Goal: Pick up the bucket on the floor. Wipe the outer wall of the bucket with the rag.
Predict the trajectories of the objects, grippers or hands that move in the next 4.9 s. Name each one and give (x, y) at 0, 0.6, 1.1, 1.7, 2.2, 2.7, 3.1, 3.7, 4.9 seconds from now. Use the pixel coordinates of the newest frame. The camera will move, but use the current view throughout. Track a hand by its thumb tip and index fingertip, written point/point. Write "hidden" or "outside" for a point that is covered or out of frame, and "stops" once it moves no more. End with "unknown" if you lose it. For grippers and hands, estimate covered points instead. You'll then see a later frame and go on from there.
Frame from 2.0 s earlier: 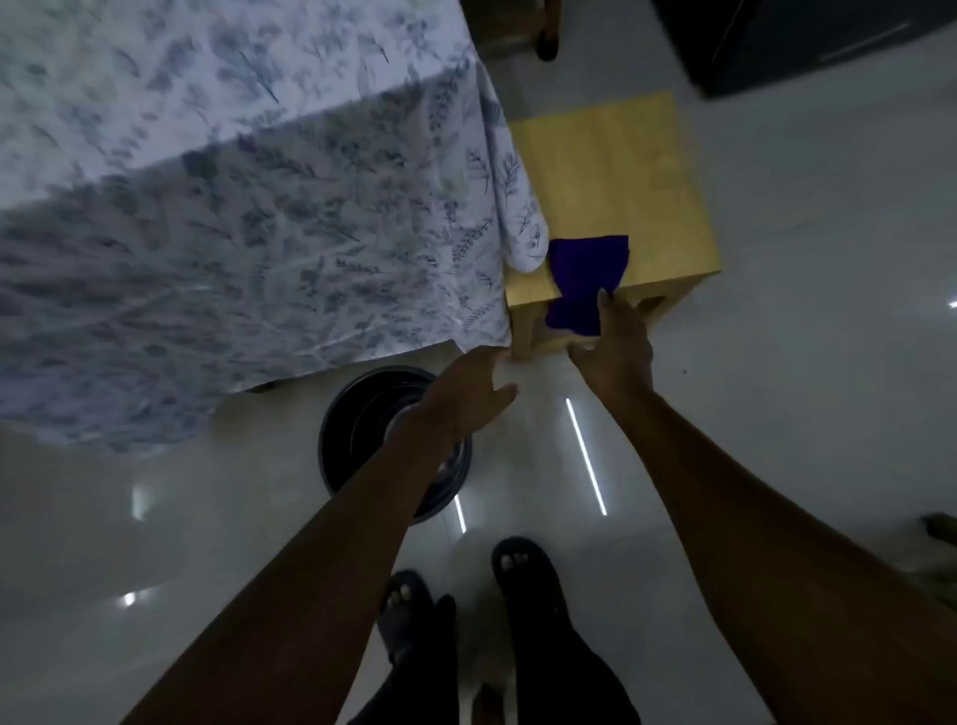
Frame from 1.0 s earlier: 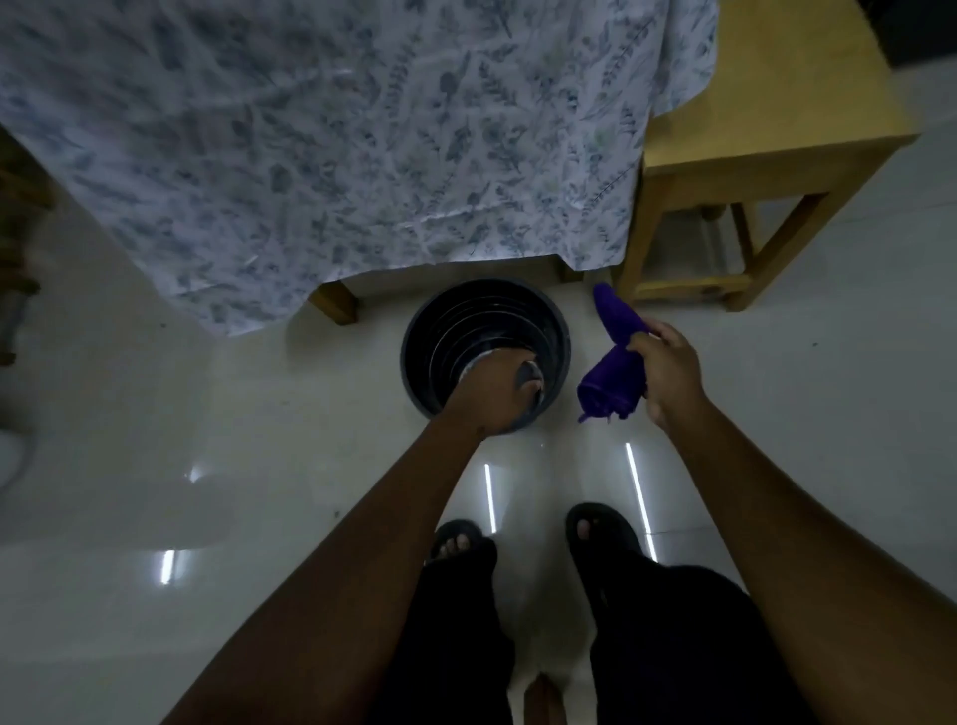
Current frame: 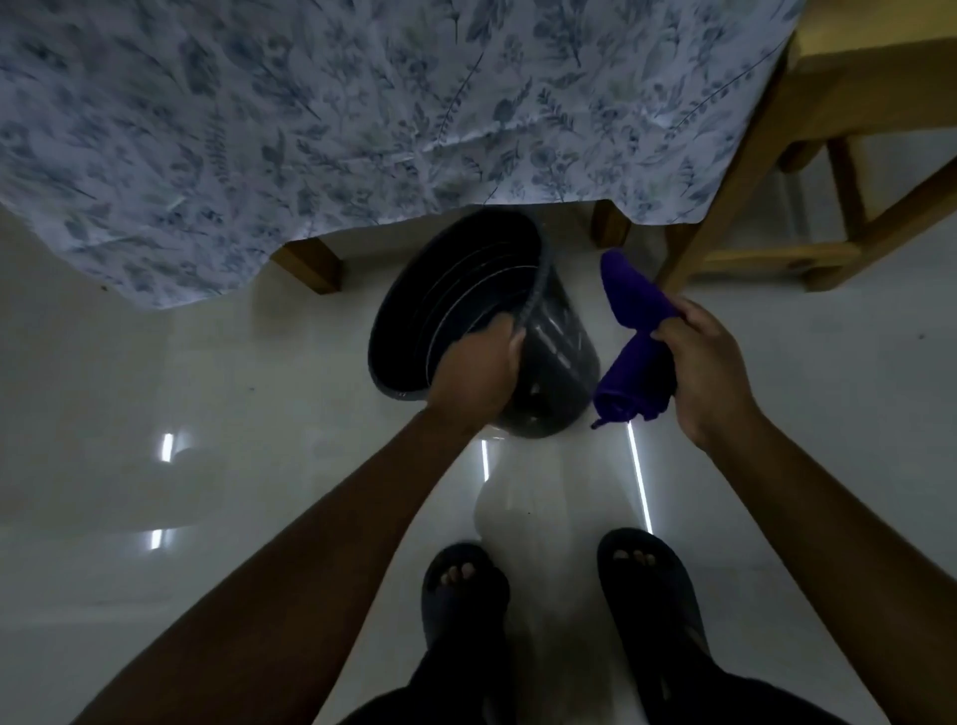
purple rag: (639, 347) (561, 399) (575, 410) (580, 407) (580, 397) (592, 408) (587, 416) (565, 390) (572, 420)
black plastic bucket: (481, 324) (544, 427) (546, 429) (542, 426) (543, 422) (545, 414) (551, 409) (552, 408) (546, 417)
left hand: (518, 330)/(508, 334) (478, 367)/(477, 394) (479, 383)/(471, 390) (477, 373)/(470, 389) (486, 348)/(476, 370) (491, 359)/(485, 360) (489, 339)/(481, 348) (493, 339)/(487, 344) (478, 334)/(472, 349)
right hand: (656, 333)/(648, 295) (546, 401)/(563, 384) (540, 411)/(548, 367) (562, 348)/(565, 328) (552, 391)/(564, 354) (555, 412)/(564, 370) (548, 421)/(557, 377) (543, 370)/(548, 338) (533, 429)/(539, 383)

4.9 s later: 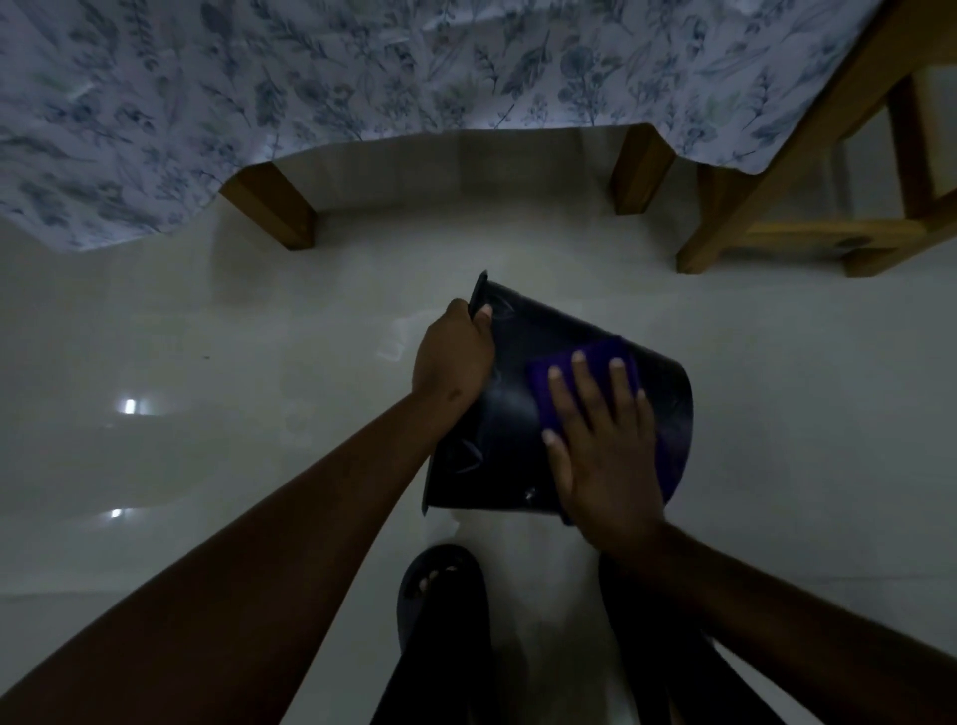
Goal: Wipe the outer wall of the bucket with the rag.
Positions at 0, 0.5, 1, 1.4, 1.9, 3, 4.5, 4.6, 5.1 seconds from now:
purple rag: (598, 416) (602, 396) (595, 405) (586, 416) (580, 397) (586, 359) (585, 405) (581, 389) (585, 353)
black plastic bucket: (553, 407) (552, 400) (553, 415) (551, 415) (551, 406) (556, 372) (554, 362) (555, 361) (550, 372)
left hand: (481, 302)/(472, 322) (490, 327)/(478, 336) (473, 325)/(470, 335) (470, 322)/(465, 333) (470, 306)/(466, 320) (490, 284)/(492, 294) (503, 282)/(496, 278) stops
right hand: (545, 424)/(554, 368) (556, 398)/(567, 347) (547, 410)/(556, 361) (540, 424)/(545, 371) (539, 408)/(540, 358) (564, 346)/(574, 303) (547, 436)/(553, 377) (552, 391)/(556, 337) (572, 325)/(580, 289)

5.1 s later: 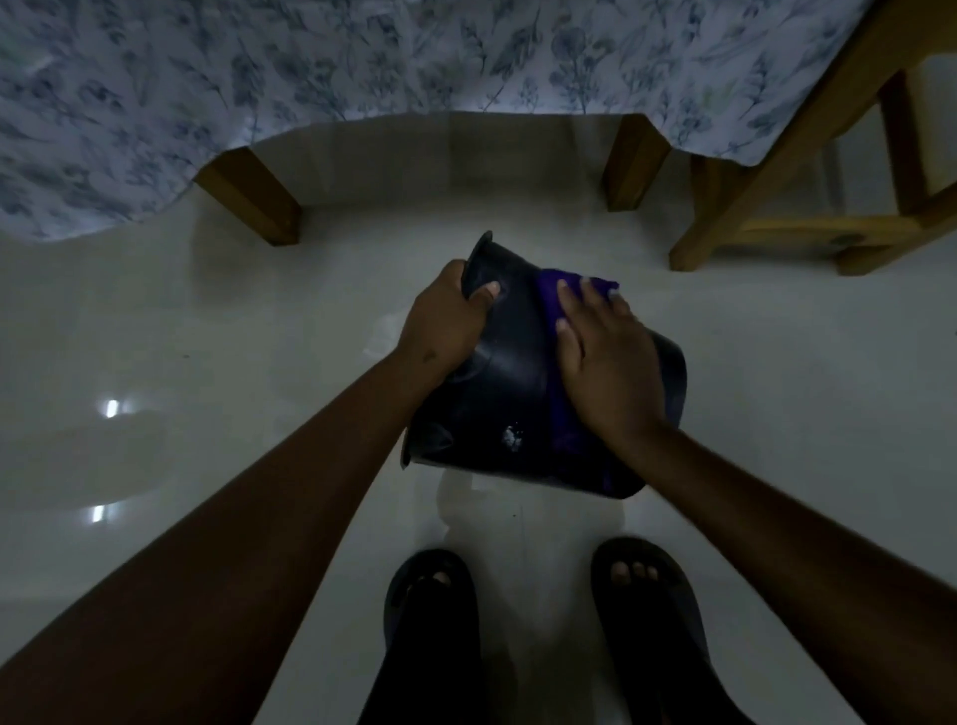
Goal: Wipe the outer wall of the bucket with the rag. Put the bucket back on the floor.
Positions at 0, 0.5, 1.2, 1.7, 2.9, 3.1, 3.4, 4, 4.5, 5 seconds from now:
purple rag: (577, 353) (573, 347) (611, 384) (576, 408) (579, 367) (594, 392) (578, 374) (595, 395) (658, 379) (707, 397)
black plastic bucket: (541, 372) (544, 375) (533, 397) (536, 400) (536, 392) (536, 390) (533, 400) (505, 372) (457, 301) (478, 323)
left hand: (493, 277)/(482, 277) (488, 311)/(482, 303) (472, 291)/(464, 310) (463, 295)/(458, 308) (474, 295)/(470, 310) (478, 284)/(469, 301) (468, 297)/(464, 314) (504, 317)/(488, 299) (496, 416)/(507, 394) (585, 442)/(554, 411)
right hand: (564, 324)/(572, 287) (563, 309)/(567, 277) (574, 379)/(585, 334) (533, 418)/(540, 363) (568, 319)/(573, 290) (545, 406)/(553, 351) (565, 309)/(565, 292) (603, 381)/(588, 311) (668, 361)/(684, 272) (709, 377)/(730, 289)

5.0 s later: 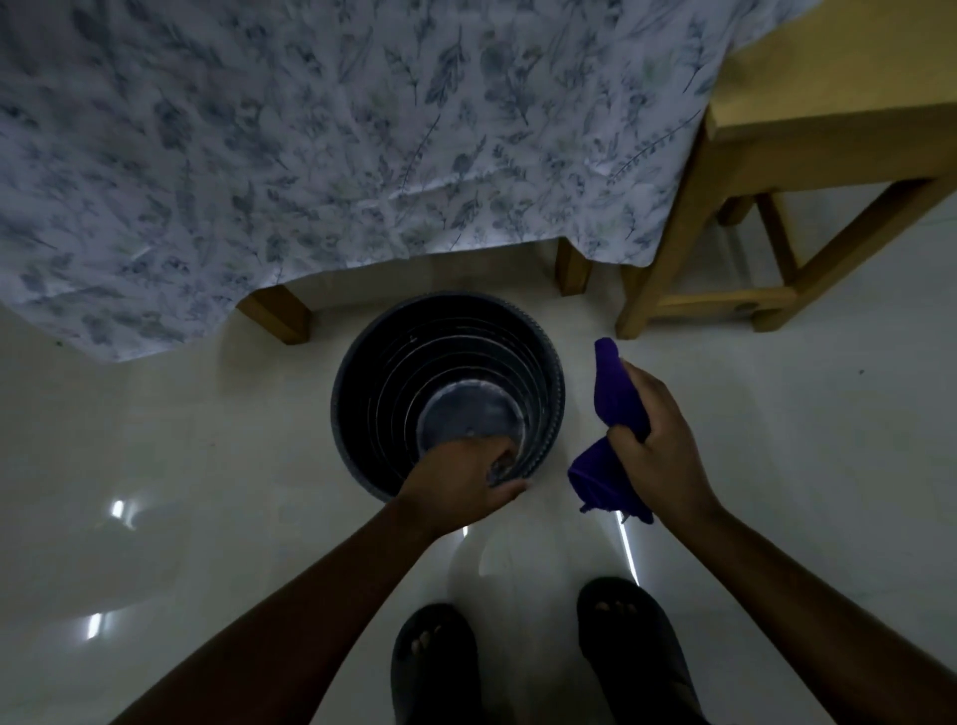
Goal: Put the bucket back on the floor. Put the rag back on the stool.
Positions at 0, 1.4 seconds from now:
purple rag: (615, 438) outside
black plastic bucket: (449, 398) (552, 104)
left hand: (534, 481)/(512, 460) outside
right hand: (613, 423)/(619, 359) (906, 43)/outside

